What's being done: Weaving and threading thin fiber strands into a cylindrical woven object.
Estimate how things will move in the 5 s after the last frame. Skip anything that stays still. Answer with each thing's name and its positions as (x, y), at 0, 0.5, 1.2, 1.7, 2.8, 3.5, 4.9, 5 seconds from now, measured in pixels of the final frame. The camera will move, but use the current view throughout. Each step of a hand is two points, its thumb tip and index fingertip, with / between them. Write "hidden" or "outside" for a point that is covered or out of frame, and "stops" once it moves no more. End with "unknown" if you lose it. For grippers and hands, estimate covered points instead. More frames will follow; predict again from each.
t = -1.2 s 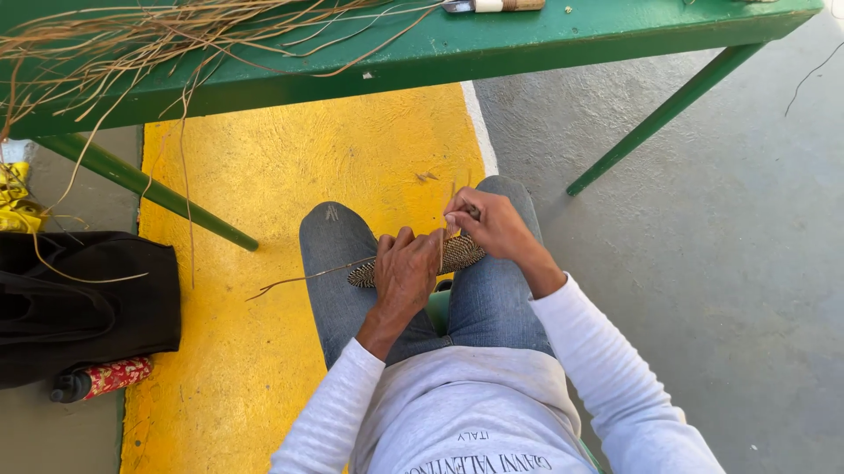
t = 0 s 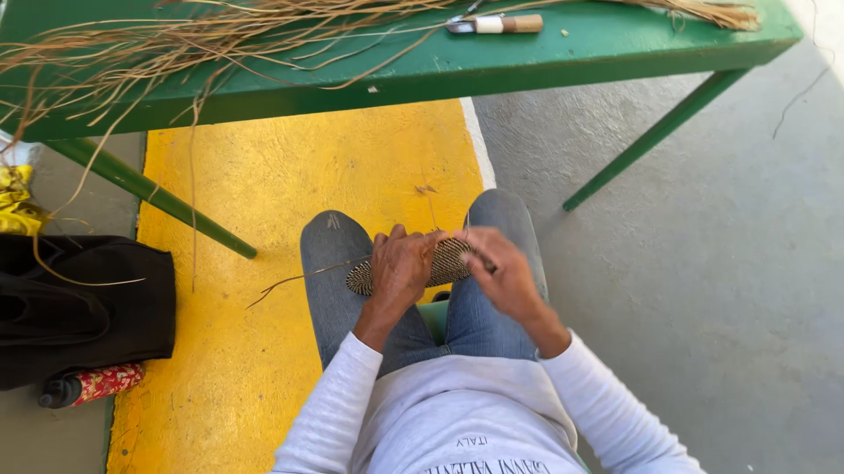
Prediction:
thin tan fiber strand: (434, 217) (436, 175) (428, 215) (414, 203) (442, 258) (460, 256) (444, 233) (453, 233)
small blue-handled awl: (487, 263) (492, 253) (482, 222) hidden (465, 227) hidden (466, 246) (468, 240)
left hand: (435, 245)/(444, 232) (438, 253)/(446, 238) (430, 251)/(444, 232) (430, 251)/(440, 231) (433, 262)/(438, 240) (432, 262)/(435, 250) (440, 254)/(439, 248) (440, 254)/(439, 248)
right hand: (467, 248)/(464, 225) (472, 236)/(463, 230) (463, 210)/(462, 194) (458, 251)/(455, 244) (442, 234)/(444, 231) (440, 245)/(441, 241) (452, 240)/(455, 236) (452, 235)/(453, 231)

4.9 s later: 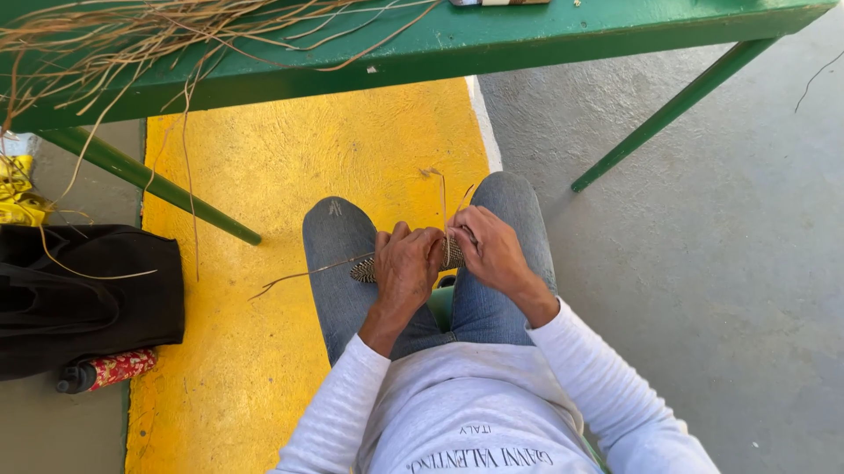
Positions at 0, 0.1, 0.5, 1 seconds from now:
thin tan fiber strand: (446, 221) (455, 222) (440, 187) (470, 128)
small blue-handled awl: (468, 234) (471, 228) (479, 211) (515, 247)
left hand: (442, 243)/(441, 237) (442, 244)/(441, 237) (436, 238)/(447, 224) (438, 230)/(444, 220)
right hand: (454, 229)/(457, 225) (454, 224)/(455, 219) (456, 216)/(457, 202) (485, 226)/(480, 220)

